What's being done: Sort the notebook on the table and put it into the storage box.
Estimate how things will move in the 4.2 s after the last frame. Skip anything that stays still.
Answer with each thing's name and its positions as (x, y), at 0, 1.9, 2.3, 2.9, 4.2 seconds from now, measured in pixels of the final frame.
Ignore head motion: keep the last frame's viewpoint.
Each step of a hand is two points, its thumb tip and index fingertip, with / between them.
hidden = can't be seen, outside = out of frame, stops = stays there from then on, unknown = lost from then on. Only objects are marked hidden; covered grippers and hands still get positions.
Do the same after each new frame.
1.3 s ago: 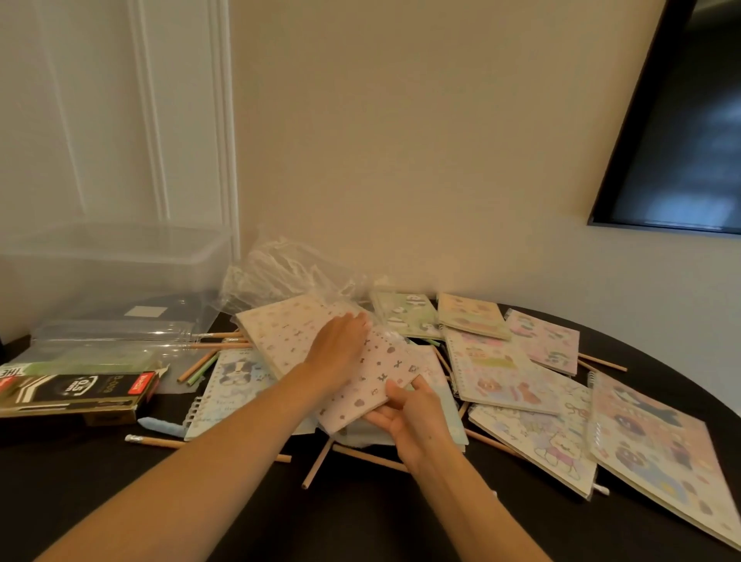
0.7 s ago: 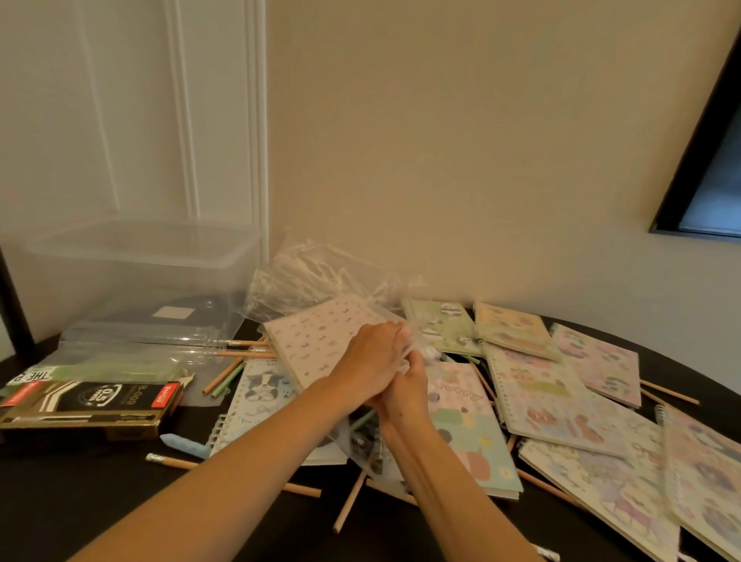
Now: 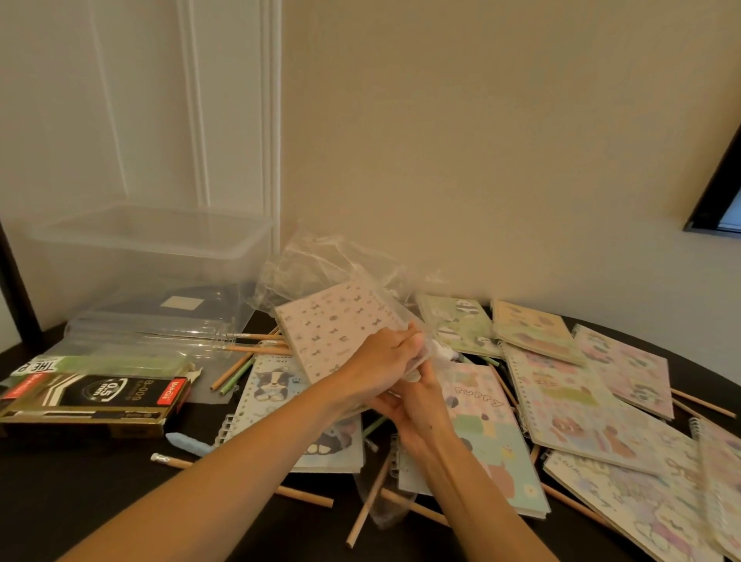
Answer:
pink patterned notebooks in a clear bag: (345, 333) (357, 348) (354, 343) (350, 342) (356, 338)
left hand: (421, 330)/(428, 332) (342, 356)/(330, 349) (306, 345)/(300, 342) (385, 375)/(372, 325) (392, 367)/(364, 357)
right hand: (381, 370)/(391, 335) (436, 356)/(437, 352) (419, 366)/(422, 368) (422, 380)/(415, 391) (421, 383)/(417, 389)

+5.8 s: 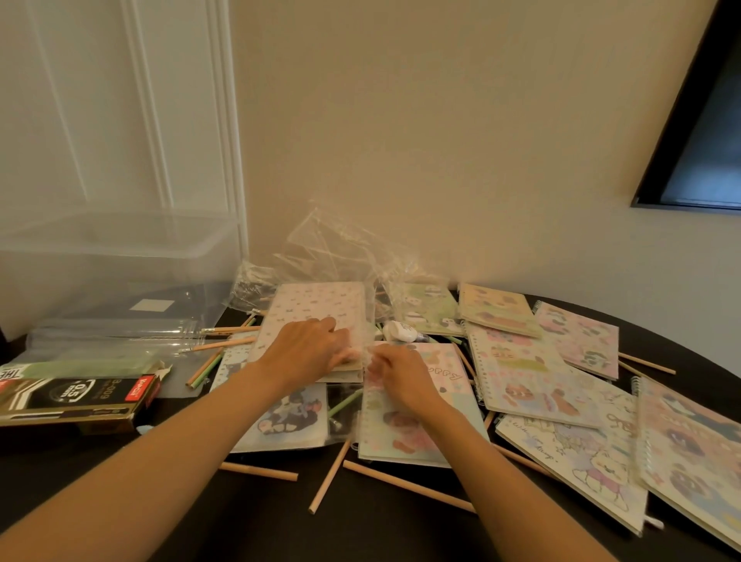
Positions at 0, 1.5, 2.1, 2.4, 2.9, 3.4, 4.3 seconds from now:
pink patterned notebooks in a clear bag: (315, 326) (300, 327) (309, 318) (313, 316) (329, 328) (339, 386) (295, 214)
left hand: (353, 341)/(351, 325) (258, 322)/(259, 348) (274, 324)/(277, 338) (272, 322)/(278, 332) (296, 333)/(292, 360) (312, 307)/(310, 338) (272, 200)/(274, 229)
right hand: (380, 361)/(378, 377) (385, 338)/(377, 360) (387, 354)/(387, 346) (395, 337)/(379, 344) (383, 342)/(389, 336) (430, 350)/(419, 342) (374, 216)/(357, 228)

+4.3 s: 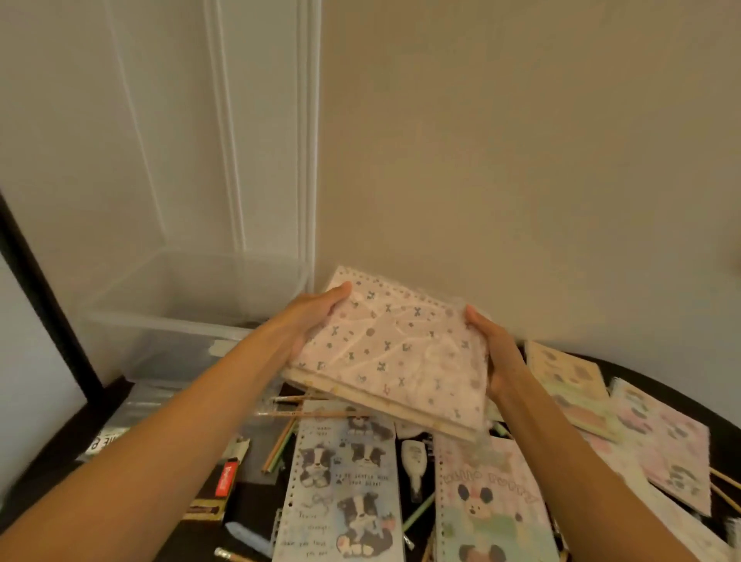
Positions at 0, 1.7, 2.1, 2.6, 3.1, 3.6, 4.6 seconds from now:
pink patterned notebooks in a clear bag: (394, 352) (206, 330) (208, 334) (196, 336) stops
blue dog notebook: (343, 484) (343, 484) (343, 484) (343, 484) (343, 484) (343, 484) (340, 447)
clear plastic bag: (387, 327) (387, 327) (387, 327) (387, 327) (387, 327) (382, 334) (500, 537)
left hand: (353, 285)/(351, 310) (184, 306)/(171, 316) (188, 309)/(171, 312) unknown
right hand: (460, 310)/(440, 318) (263, 301)/(264, 317) (258, 301)/(276, 325) unknown

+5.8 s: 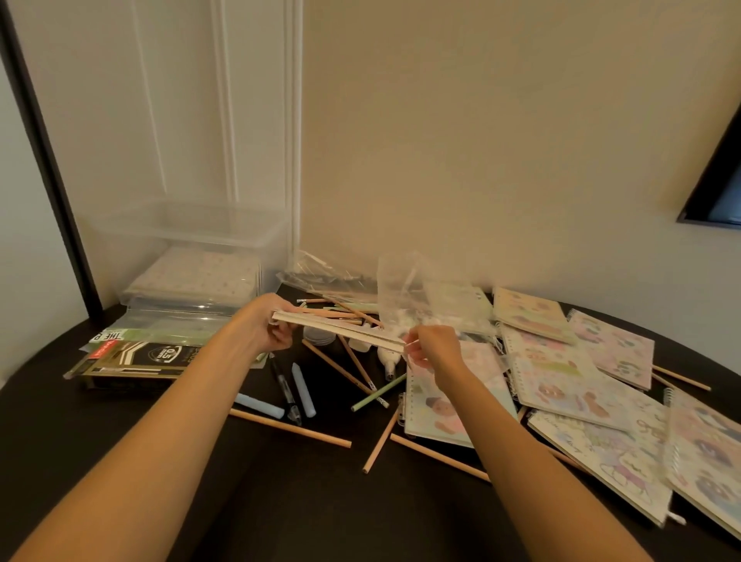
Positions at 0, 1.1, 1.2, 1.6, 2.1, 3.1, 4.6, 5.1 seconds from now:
blue dog notebook: (340, 330) (334, 289) (346, 278) (407, 279) (469, 305) (462, 350) (390, 301) (355, 298)
clear plastic bag: (426, 304) (426, 304) (426, 304) (429, 319) (432, 333) (409, 283) (392, 339) (361, 331)
left hand: (292, 319)/(304, 317) (335, 254)/(356, 245) (355, 246)/(373, 235) (424, 236)/(451, 233) (423, 370)/(404, 318) (380, 294)/(384, 303) (350, 275)/(339, 284) (343, 327)/(342, 326)
right hand: (413, 341)/(404, 345) (409, 354)/(401, 355) (416, 357)/(409, 365) (449, 315)/(445, 303) (503, 337)/(507, 324) (518, 363)/(517, 355) (393, 339)/(400, 321) (357, 326)/(370, 315)

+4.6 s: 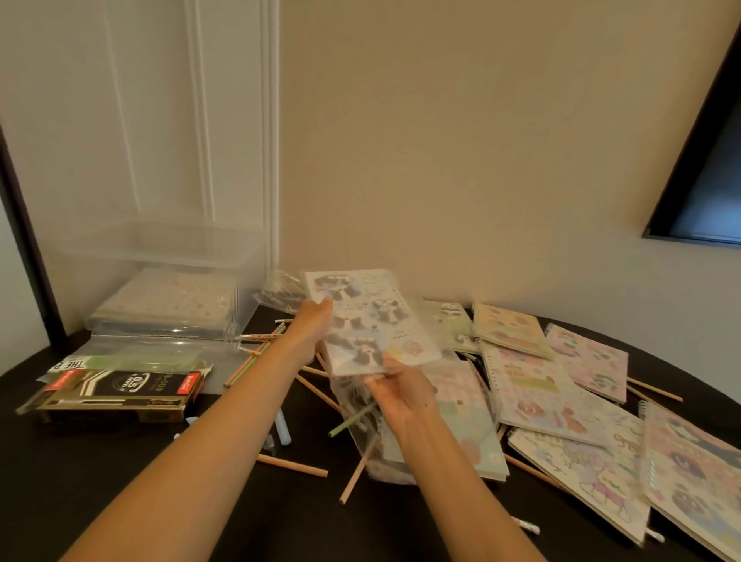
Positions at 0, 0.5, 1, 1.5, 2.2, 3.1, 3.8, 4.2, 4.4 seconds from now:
blue dog notebook: (368, 320) (332, 318) (309, 345) stops
clear plastic bag: (370, 359) (340, 353) (319, 367) (303, 357) stops
pink and white cartoon animal notebook: (540, 393) (540, 393) (540, 393) (540, 393) (540, 393) (548, 399) (552, 417) (546, 414) (546, 414)
left hand: (327, 296)/(316, 304) (319, 348)/(319, 347) (290, 366)/(280, 363) (319, 346)/(307, 325) (490, 367)/(491, 367) (503, 381)/(497, 376) (445, 342)/(443, 338) (444, 329)/(442, 325) (434, 322)/(431, 324)
right hand: (371, 360)/(378, 340) (334, 347)/(348, 335) (345, 386)/(349, 376) (374, 369)/(368, 370) (559, 393)/(548, 388) (582, 401)/(578, 394) (504, 380)/(496, 366) (481, 339)/(468, 328) (473, 332)/(468, 336)

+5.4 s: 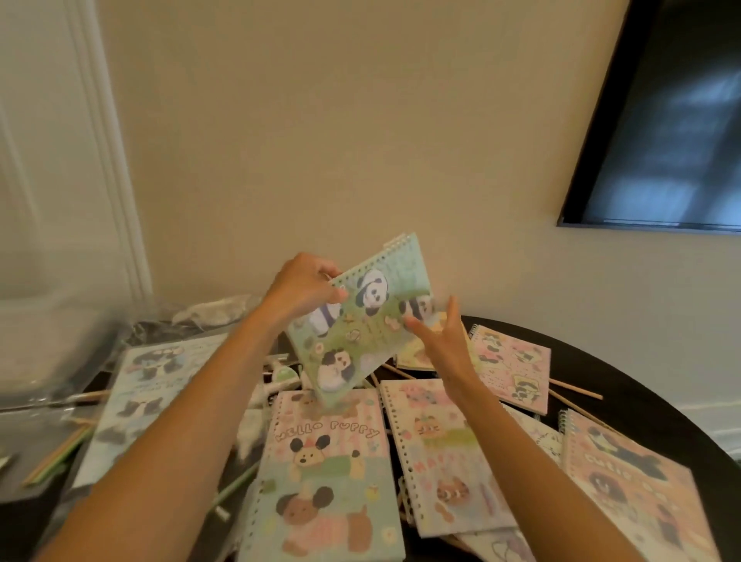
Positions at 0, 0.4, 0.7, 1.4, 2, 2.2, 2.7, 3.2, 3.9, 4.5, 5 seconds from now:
clear plastic bag: (156, 406) (156, 406) (156, 406) (177, 421) (199, 403) (190, 407) (190, 414) (181, 426) (172, 424) (156, 433) (155, 445)
green panda notebook: (361, 317) (307, 370) (268, 396) (263, 511) (259, 462) (229, 458) (187, 468) (165, 464) (146, 406) (123, 411) (142, 429)
left hand: (348, 292)/(349, 284) (238, 272)/(234, 279) (175, 366)/(182, 376) (141, 445)/(150, 436) (116, 453)/(125, 441) (110, 453)/(133, 441) (187, 430)/(207, 383) (226, 384)/(210, 417) (234, 358)/(227, 397) (226, 379)/(245, 385) (311, 350)/(330, 352)
right hand: (402, 312)/(451, 292) (385, 350)/(375, 351) (342, 412)/(328, 401) (346, 482)/(336, 467) (327, 470)/(341, 423) (269, 480)/(317, 430) (233, 501)/(260, 456) (227, 464)/(240, 440) (216, 431)/(250, 387) (194, 432)/(185, 440) (377, 415)/(367, 404)

